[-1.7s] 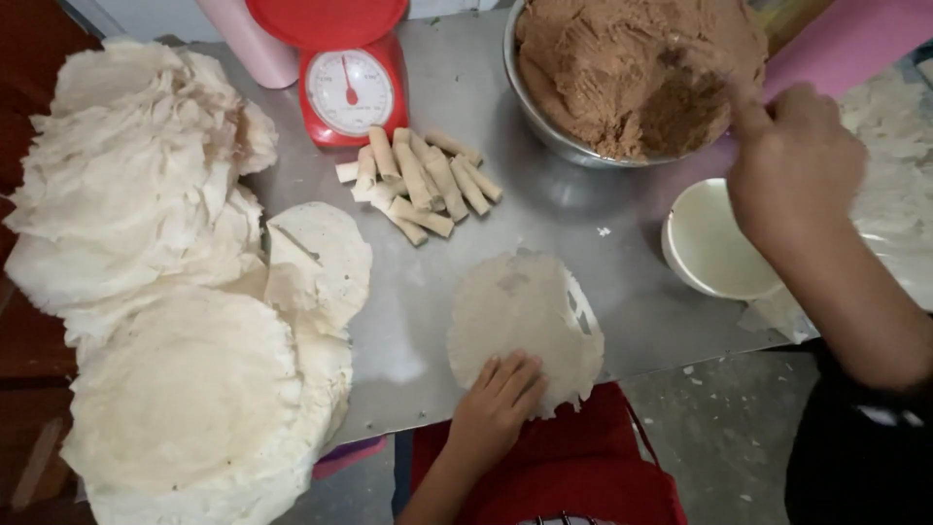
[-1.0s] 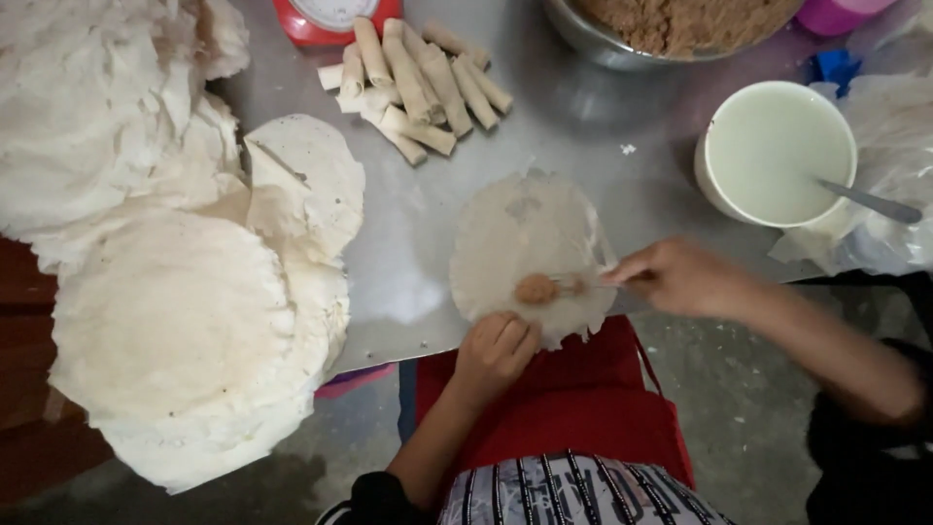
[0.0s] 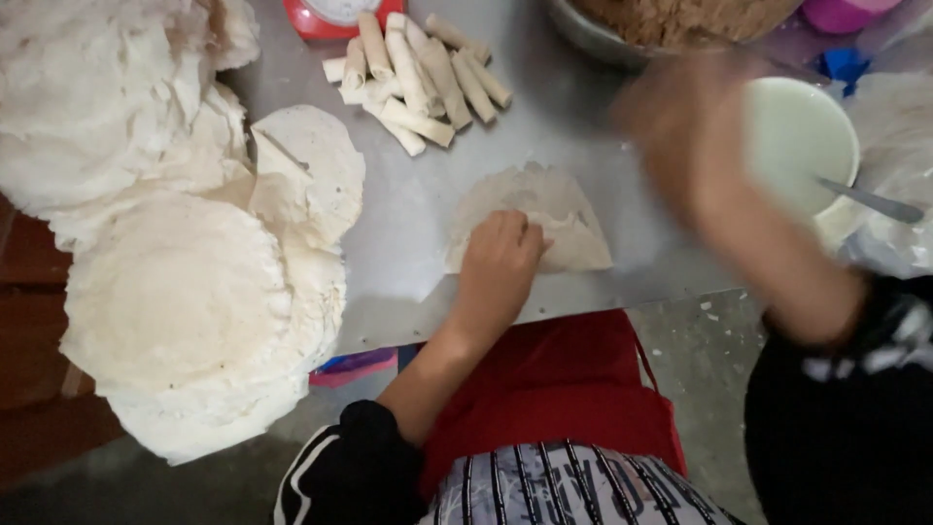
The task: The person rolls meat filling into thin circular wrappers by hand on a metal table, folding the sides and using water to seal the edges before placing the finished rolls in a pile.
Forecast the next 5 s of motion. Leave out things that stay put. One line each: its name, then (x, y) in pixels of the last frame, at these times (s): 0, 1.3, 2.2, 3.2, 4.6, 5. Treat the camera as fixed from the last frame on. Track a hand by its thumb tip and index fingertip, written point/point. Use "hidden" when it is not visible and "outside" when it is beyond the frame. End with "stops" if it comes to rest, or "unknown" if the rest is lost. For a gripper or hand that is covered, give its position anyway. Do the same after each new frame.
thin spring roll wrapper: (531, 226) (533, 213) (535, 218) (533, 200) (522, 163) (476, 135)
left hand: (549, 234)/(530, 249) (521, 267)/(533, 251) (510, 238)/(505, 234) (516, 193)/(515, 193) (508, 136)/(524, 155) (452, 139)/(466, 128)
right hand: (647, 91)/(650, 117) (551, 270)/(540, 262) (565, 251)/(565, 249) (550, 195)/(548, 195) (540, 171)/(524, 145) (535, 173)/(547, 152)

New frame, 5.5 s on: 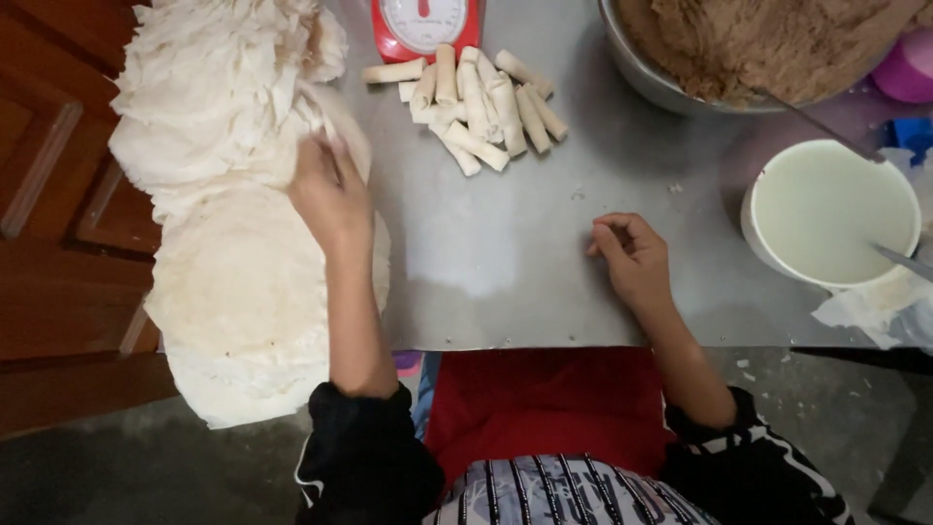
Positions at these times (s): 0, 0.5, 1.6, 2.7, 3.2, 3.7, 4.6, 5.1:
metal fork: (819, 124) (819, 124) (818, 116) (682, 332) (744, 250) (830, 136) stops
thin spring roll wrapper: (335, 143) (596, 258) (599, 281) (600, 276) (595, 277) (583, 254) (599, 245) (598, 255)
left hand: (343, 149)/(345, 143) (588, 319)/(603, 304) (581, 355)/(597, 345) (582, 341)/(586, 341) (583, 339)/(583, 340) (596, 293)/(594, 301) (589, 303)/(606, 291) (584, 282)/(604, 266)
right hand: (599, 225)/(597, 222) (748, 240)/(783, 206) (843, 153)/(815, 115) (726, 337)/(702, 329) (801, 268)/(775, 252) (646, 274)/(636, 268) (607, 313)/(595, 306) (609, 278)/(603, 275)

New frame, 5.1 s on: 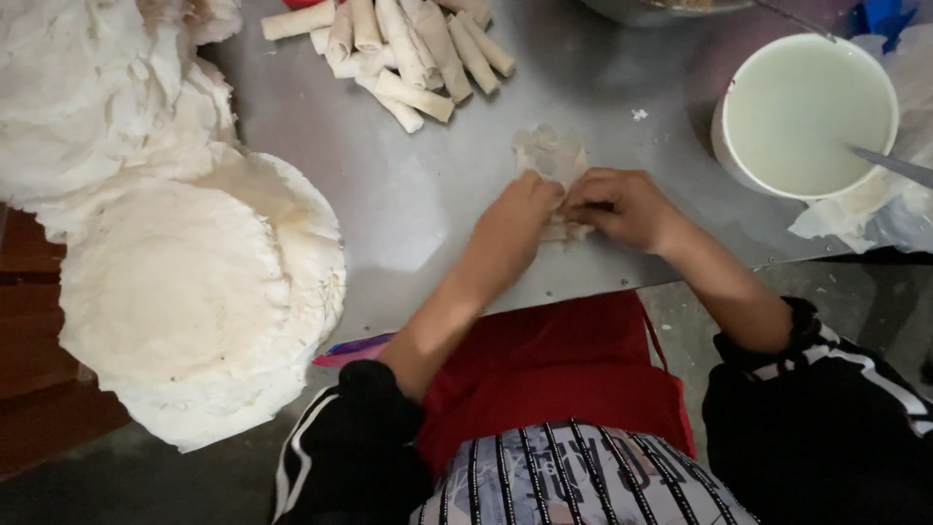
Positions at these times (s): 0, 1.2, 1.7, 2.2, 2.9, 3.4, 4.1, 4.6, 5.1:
thin spring roll wrapper: (554, 190) (551, 197) (573, 155) (556, 139) (551, 112) (563, 277) (503, 194) (461, 206) (482, 255)
left hand: (544, 222)/(562, 201) (535, 195)/(546, 195) (561, 146)/(547, 120) (549, 157)/(546, 117) (536, 124)/(537, 110) (553, 276)/(551, 272) (497, 203)/(492, 188) (473, 237)/(470, 205) (484, 275)/(487, 252)
right hand: (569, 213)/(562, 211) (565, 201)/(568, 198) (570, 116)/(575, 128) (552, 128)/(556, 124) (551, 109)/(549, 101) (570, 274)/(568, 275) (567, 268)/(551, 268) (540, 253)/(540, 180) (507, 258)/(482, 242)

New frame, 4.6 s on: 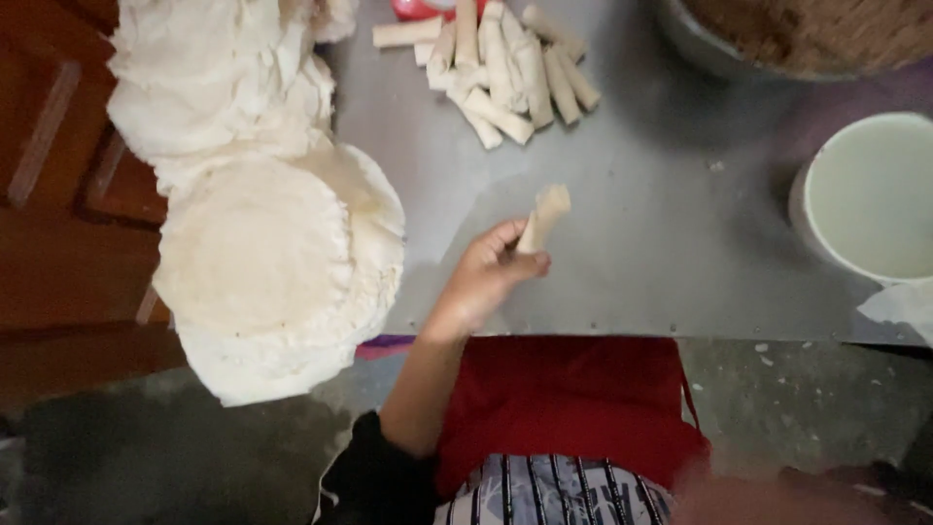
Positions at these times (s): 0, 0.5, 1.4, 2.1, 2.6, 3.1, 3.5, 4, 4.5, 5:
thin spring roll wrapper: (542, 222) (563, 272) (450, 28) (468, 60) stops
small stack of round wrappers: (254, 248) (254, 248) (254, 248) (465, 210) (535, 243) (527, 239) (549, 250) (474, 296) (450, 241) (426, 180)
thin spring roll wrapper: hidden hidden hidden hidden hidden hidden (633, 235) (661, 282) (574, 257) (623, 235)
left hand: (544, 253)/(545, 223) (551, 291)/(558, 270) (485, 78)/(460, 48) (501, 284)/(475, 212) (597, 309)/(584, 273) (594, 274)/(578, 253) (550, 241)/(566, 246) (433, 239)/(417, 227) (438, 228)/(413, 191) (411, 217)/(412, 217)
right hand: (625, 278)/(638, 210) (584, 278)/(563, 259) (591, 226)/(600, 236) (649, 212)/(592, 224) (608, 266)/(607, 267) (594, 271)/(596, 273) (611, 234)/(617, 231) (706, 214)/(706, 212) (590, 214)/(609, 181) (608, 291)/(610, 289)

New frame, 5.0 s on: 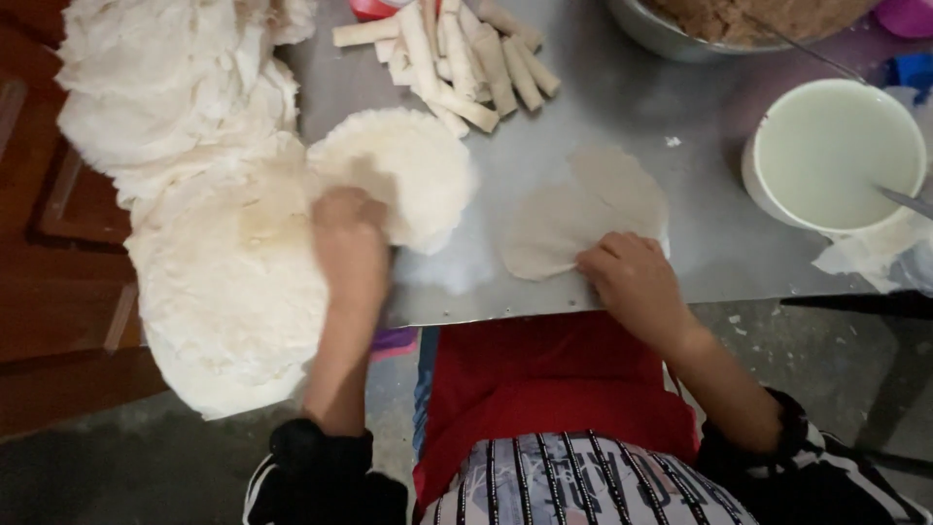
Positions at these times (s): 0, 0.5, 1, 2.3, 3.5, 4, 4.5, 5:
metal fork: (809, 51) (809, 51) (809, 51) (809, 51) (791, 120) (657, 284) (611, 276) hidden
thin spring roll wrapper: (586, 216) (581, 228) (579, 196) (564, 255) (587, 253) (568, 254) stops
left hand: (383, 214)/(383, 214) (538, 205)/(524, 185) (563, 239)/(573, 233) (584, 293)/(566, 305) (592, 299)/(564, 251) (582, 310)/(579, 264) (586, 317)/(552, 243) (563, 316)/(535, 261)
right hand: (577, 270)/(579, 268) (605, 170)/(614, 153) (657, 240)/(658, 231) (594, 189)/(587, 157) (840, 165)/(816, 133) (700, 278)/(681, 276) (661, 282)/(631, 280) (755, 129)/(800, 86)

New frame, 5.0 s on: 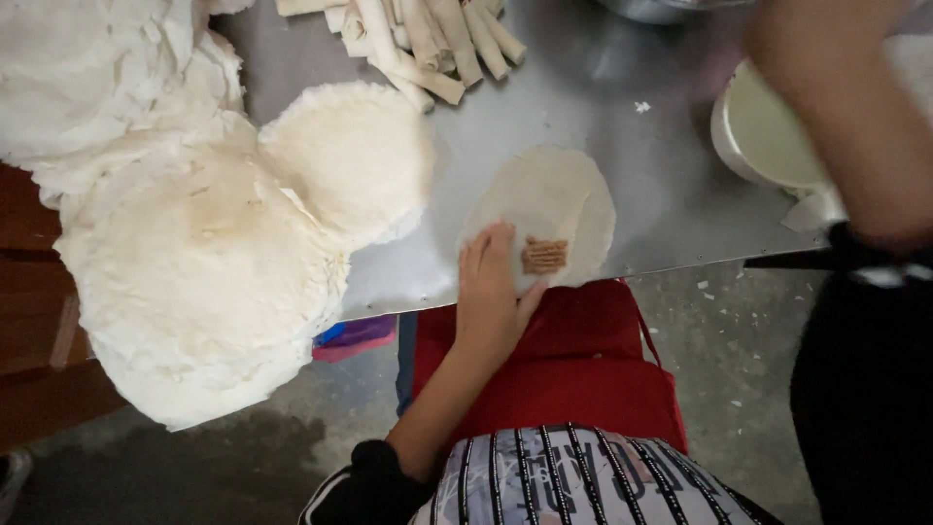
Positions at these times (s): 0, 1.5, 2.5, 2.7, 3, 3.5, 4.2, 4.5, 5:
thin spring roll wrapper: (542, 219) (549, 203) (548, 200) (555, 202) (552, 200) (559, 191) (552, 194) stops
left hand: (543, 282)/(510, 228) (543, 236)/(543, 233) (553, 247)/(551, 249) (534, 231)/(531, 231) (511, 244)/(513, 234) (544, 246)/(556, 229) (534, 242)/(559, 215) (540, 240)/(558, 222) (542, 248)/(558, 231)
right hand: (720, 81)/(761, 35) (591, 253)/(588, 253) (574, 249)/(569, 251) (571, 243)/(567, 233) (591, 264)/(575, 231) (572, 242)/(562, 239) (710, 174)/(721, 134) (616, 182)/(623, 146) (588, 184)/(576, 149)

